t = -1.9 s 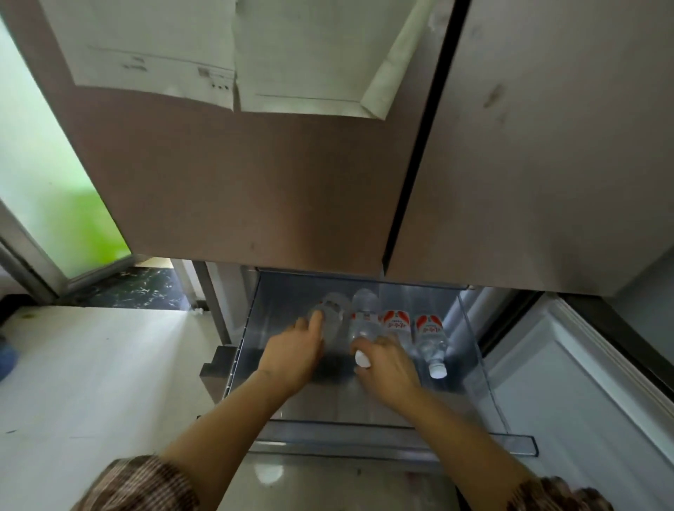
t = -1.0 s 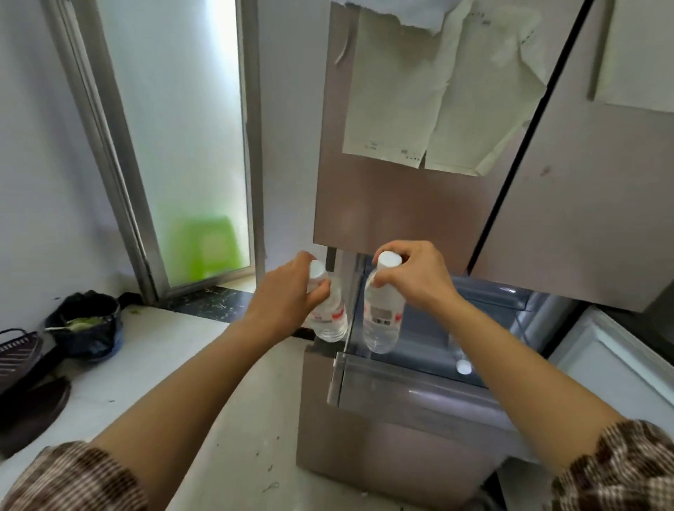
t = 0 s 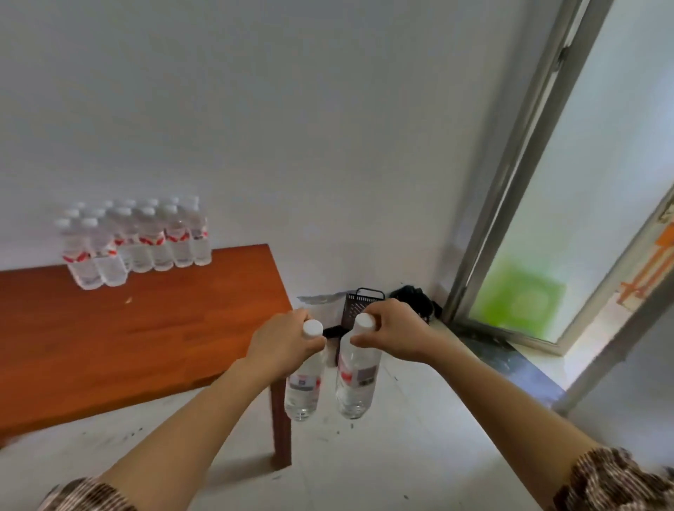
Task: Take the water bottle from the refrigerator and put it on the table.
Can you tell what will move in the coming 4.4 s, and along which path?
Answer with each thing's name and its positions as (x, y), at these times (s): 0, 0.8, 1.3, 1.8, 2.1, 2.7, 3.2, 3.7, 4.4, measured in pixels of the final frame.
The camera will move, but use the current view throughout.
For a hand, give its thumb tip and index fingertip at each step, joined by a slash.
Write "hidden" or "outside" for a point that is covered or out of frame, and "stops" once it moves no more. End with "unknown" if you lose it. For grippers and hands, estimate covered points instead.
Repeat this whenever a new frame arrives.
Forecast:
clear water bottle with red label: (304, 377) (185, 302) (158, 287) (153, 282) (151, 280) (151, 281) (144, 272) (144, 272) hidden
clear water bottle with red label: (358, 371) (218, 287) (184, 277) (174, 272) (172, 271) (172, 272) (167, 257) (167, 257) hidden
left hand: (324, 337)/(312, 331) (176, 240)/(165, 240) (134, 225)/(128, 225) (127, 223)/(119, 224) (126, 220)/(116, 220) (130, 220)/(122, 217) (162, 221)/(165, 210) (277, 291)/(285, 282) outside
right hand: (351, 339)/(365, 336) (190, 244)/(199, 239) (154, 232)/(161, 227) (144, 228)/(150, 223) (142, 228)/(148, 222) (143, 229)/(154, 225) (174, 232)/(184, 224) (293, 301)/(312, 290) outside

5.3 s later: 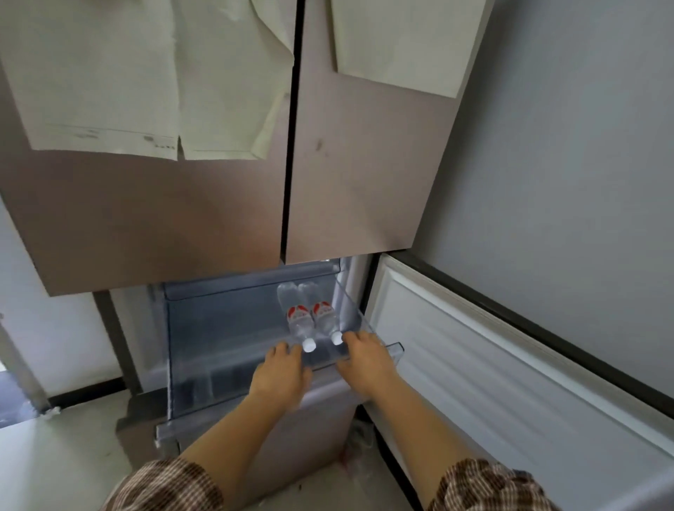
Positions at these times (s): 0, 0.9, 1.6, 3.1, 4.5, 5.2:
left hand: (307, 365)/(300, 348) (319, 347)/(317, 334) (304, 316)/(289, 299) unknown
right hand: (338, 358)/(345, 337) (329, 351)/(328, 341) (318, 319)/(309, 314) unknown

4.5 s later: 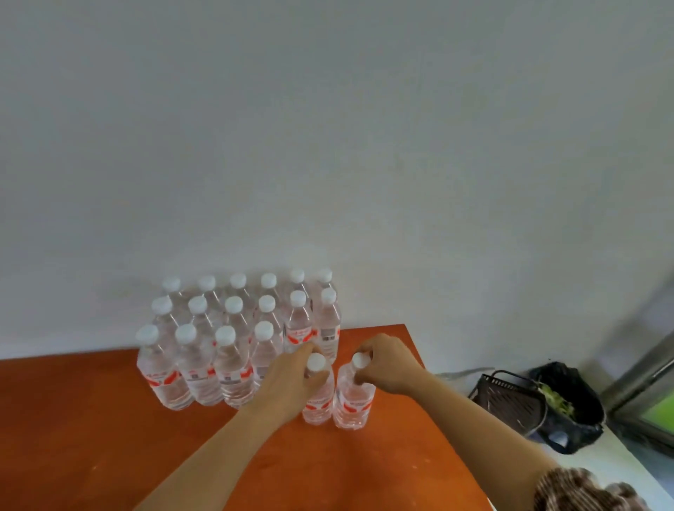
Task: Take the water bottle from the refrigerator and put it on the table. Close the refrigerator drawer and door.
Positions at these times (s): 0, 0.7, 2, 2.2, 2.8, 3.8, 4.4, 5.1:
clear water bottle with red label: (318, 393) (299, 357) (300, 349) (300, 349) hidden hidden hidden hidden
clear water bottle with red label: (354, 395) (323, 341) (335, 343) (335, 343) hidden hidden hidden hidden
left hand: (329, 368)/(326, 355) (307, 324)/(304, 321) (335, 329)/(336, 307) (379, 355)/(379, 330) outside unknown
right hand: (357, 378)/(361, 375) (329, 337)/(327, 325) (353, 347)/(367, 315) (404, 380)/(418, 347) unknown

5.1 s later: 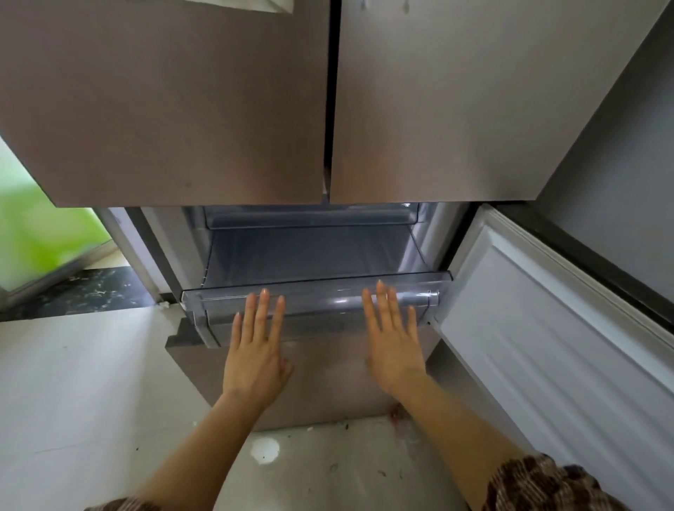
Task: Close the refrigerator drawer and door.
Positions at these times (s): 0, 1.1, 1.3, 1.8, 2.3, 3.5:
clear plastic refrigerator drawer: (316, 279) (307, 258) (306, 262) (306, 262) (306, 262) hidden
refrigerator door with white lining: (569, 353) (569, 353) (569, 353) outside outside (301, 304)
left hand: (284, 366)/(275, 300) (324, 299)/(305, 247) (411, 358)/(395, 298) outside outside (193, 291)/(157, 208)
right hand: (383, 345)/(377, 287) (380, 298)/(384, 245) (463, 346)/(469, 289) outside outside (240, 279)/(259, 210)

